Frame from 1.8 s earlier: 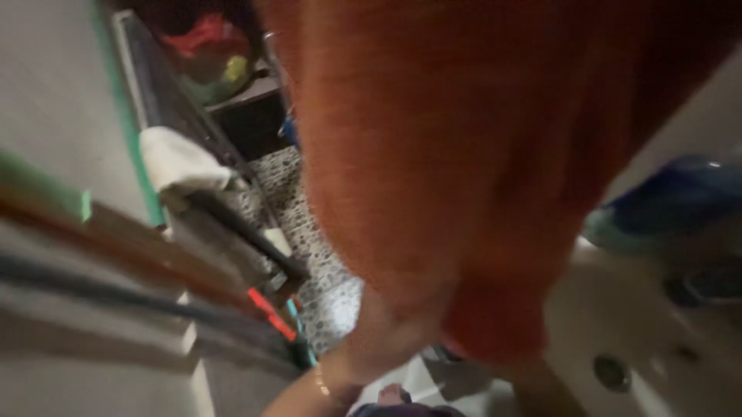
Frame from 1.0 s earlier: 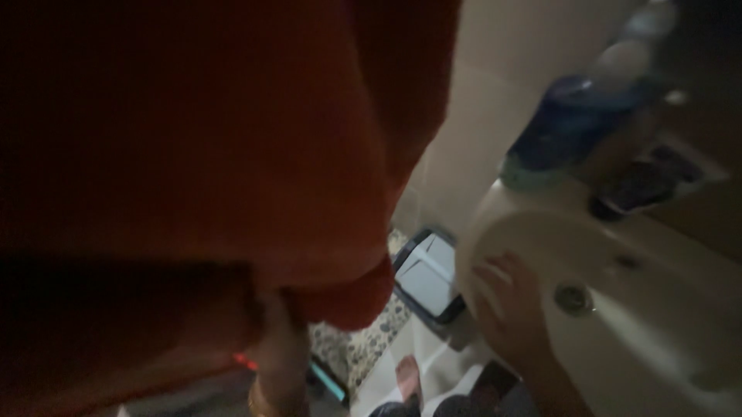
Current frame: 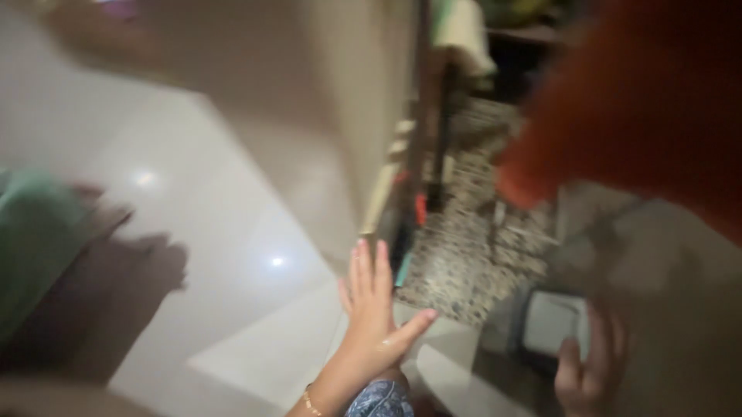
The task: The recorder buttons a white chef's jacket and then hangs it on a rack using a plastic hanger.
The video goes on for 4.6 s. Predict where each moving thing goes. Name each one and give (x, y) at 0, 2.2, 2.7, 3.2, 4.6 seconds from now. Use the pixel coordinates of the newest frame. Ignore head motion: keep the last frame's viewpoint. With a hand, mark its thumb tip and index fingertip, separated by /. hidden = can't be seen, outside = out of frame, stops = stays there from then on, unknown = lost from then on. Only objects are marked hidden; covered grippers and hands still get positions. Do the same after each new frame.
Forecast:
left hand: (436, 320)/(381, 247) outside outside outside outside

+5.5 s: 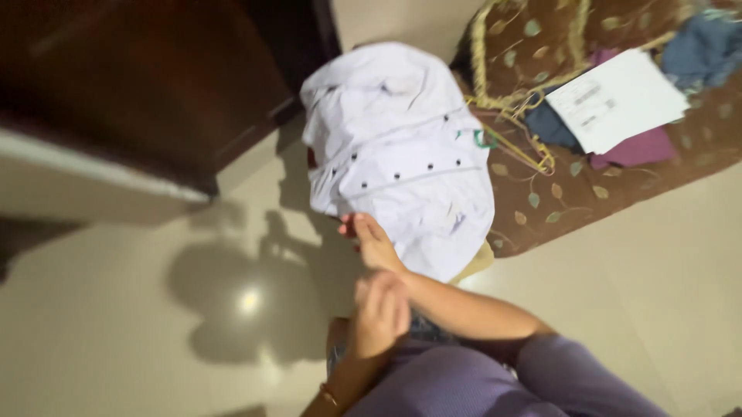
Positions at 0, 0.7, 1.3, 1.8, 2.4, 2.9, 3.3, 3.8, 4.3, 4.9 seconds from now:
white chef's jacket: (400, 156) (400, 156) (400, 156) (419, 142) (428, 135) (428, 136) (432, 138) (433, 144) (433, 152) (450, 163)
left hand: (403, 298)/(401, 287) (288, 229)/(294, 200) (296, 150)/(297, 133) (399, 102)/(411, 92) (418, 97)/(420, 98) (420, 91)/(423, 94) (421, 95)/(426, 96) (418, 113)/(419, 109) (420, 118)/(422, 117) (434, 121)/(442, 120)
right hand: (359, 216)/(343, 222) (282, 221)/(292, 204) (416, 141)/(424, 144) (423, 122)/(422, 127) (420, 106)/(422, 108) (419, 109)/(419, 111) (422, 115)/(419, 116) (425, 113)/(420, 115) (426, 119)/(420, 122) (441, 115)/(435, 118)

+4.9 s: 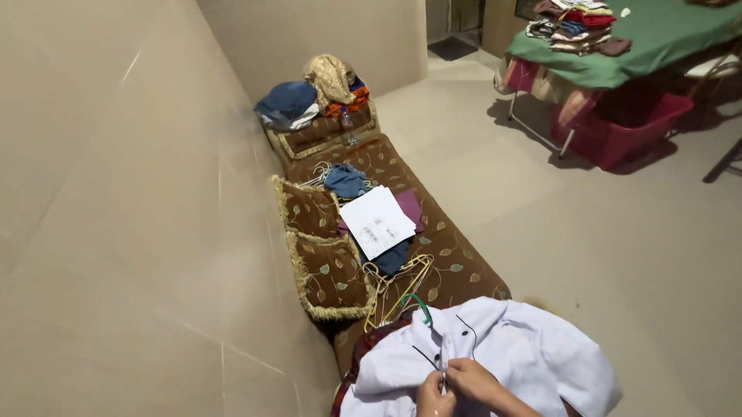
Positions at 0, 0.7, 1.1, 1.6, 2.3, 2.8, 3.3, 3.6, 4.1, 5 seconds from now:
white chef's jacket: (475, 361) (460, 374) (458, 371) (461, 371) (465, 364) (463, 367) (465, 367) (465, 367) (468, 368) (462, 374)
left hand: (455, 379)/(451, 370) (452, 382)/(449, 376) (454, 384)/(454, 382) (456, 393)/(453, 392) (455, 391)/(452, 389) (456, 392)/(451, 390) (454, 395)/(450, 396) (457, 397)/(451, 396) (435, 399)/(430, 401) outside/(445, 402)
right hand: (445, 370)/(443, 379) (451, 376)/(454, 385) (453, 375)/(453, 385) (454, 384)/(457, 396) (455, 384)/(454, 395) (453, 381)/(457, 383) (457, 385)/(462, 390) (457, 385)/(461, 388) (481, 381)/(481, 384) (460, 412)/(463, 411)

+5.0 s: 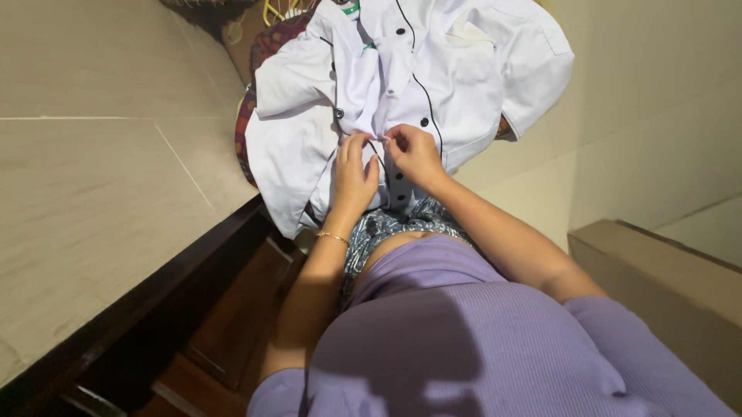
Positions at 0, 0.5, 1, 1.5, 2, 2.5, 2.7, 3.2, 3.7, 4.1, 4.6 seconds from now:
left hand: (375, 156)/(369, 136) (384, 155)/(381, 145) (387, 160)/(381, 148) (390, 165)/(383, 153) (386, 164)/(384, 153) (389, 164)/(385, 161) (387, 158)/(385, 154) (387, 158)/(385, 151) (386, 157)/(385, 152) (362, 163)/(361, 158) (321, 122)/(295, 105)
right hand: (385, 141)/(388, 138) (393, 150)/(388, 146) (392, 152)/(394, 152) (389, 152)/(394, 161) (390, 150)/(390, 153) (386, 150)/(389, 155) (387, 143)/(394, 151) (389, 143)/(393, 151) (390, 144)/(390, 147) (439, 145)/(433, 146) (415, 111)/(408, 123)

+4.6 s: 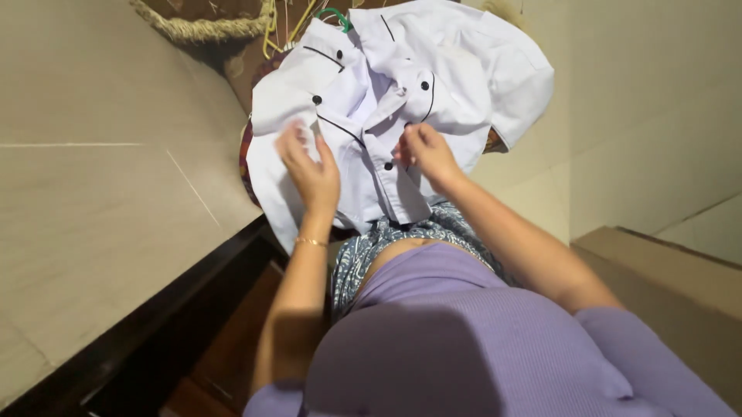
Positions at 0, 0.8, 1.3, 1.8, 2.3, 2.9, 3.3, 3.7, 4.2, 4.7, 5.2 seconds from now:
left hand: (321, 135)/(296, 121) (368, 152)/(359, 121) (375, 145)/(373, 143) (377, 149)/(373, 150) (375, 151)/(374, 144) (377, 153)/(378, 150) (381, 160)/(375, 151) (382, 161)/(376, 150) (382, 161)/(376, 150) (381, 163)/(372, 153) (377, 162)/(370, 154)
right hand: (409, 122)/(403, 134) (372, 131)/(373, 128) (387, 139)/(385, 139) (380, 142)/(390, 140) (385, 140)/(391, 148) (388, 145)/(385, 149) (381, 149)/(380, 149) stops

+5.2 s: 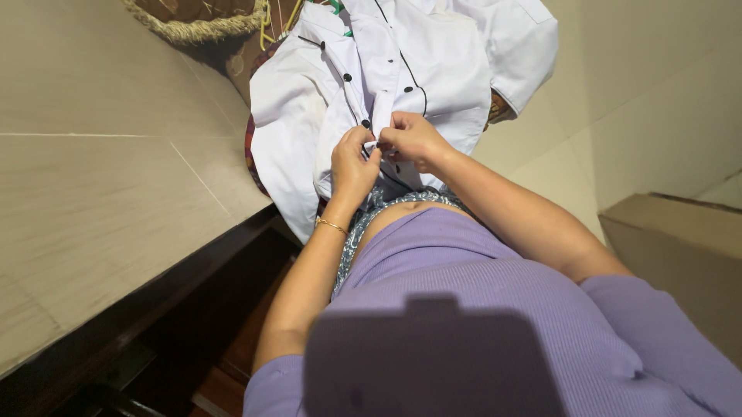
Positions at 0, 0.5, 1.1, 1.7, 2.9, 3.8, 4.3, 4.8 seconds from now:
white chef's jacket: (385, 93) (388, 91) (388, 99) (382, 101) (380, 105) (377, 107) stops
left hand: (379, 150)/(371, 142) (380, 150)/(371, 143) (348, 135)/(336, 144) (360, 128)/(344, 138) (387, 169)/(373, 158) (383, 164)/(378, 158) (380, 165)/(379, 160) (391, 172)/(380, 162)
right hand: (380, 135)/(380, 136) (378, 134)/(383, 134) (412, 108)/(419, 115) (372, 167)/(380, 153) (390, 143)/(394, 147) (392, 159)/(391, 156) (395, 161)/(394, 165) (398, 162)/(397, 165)

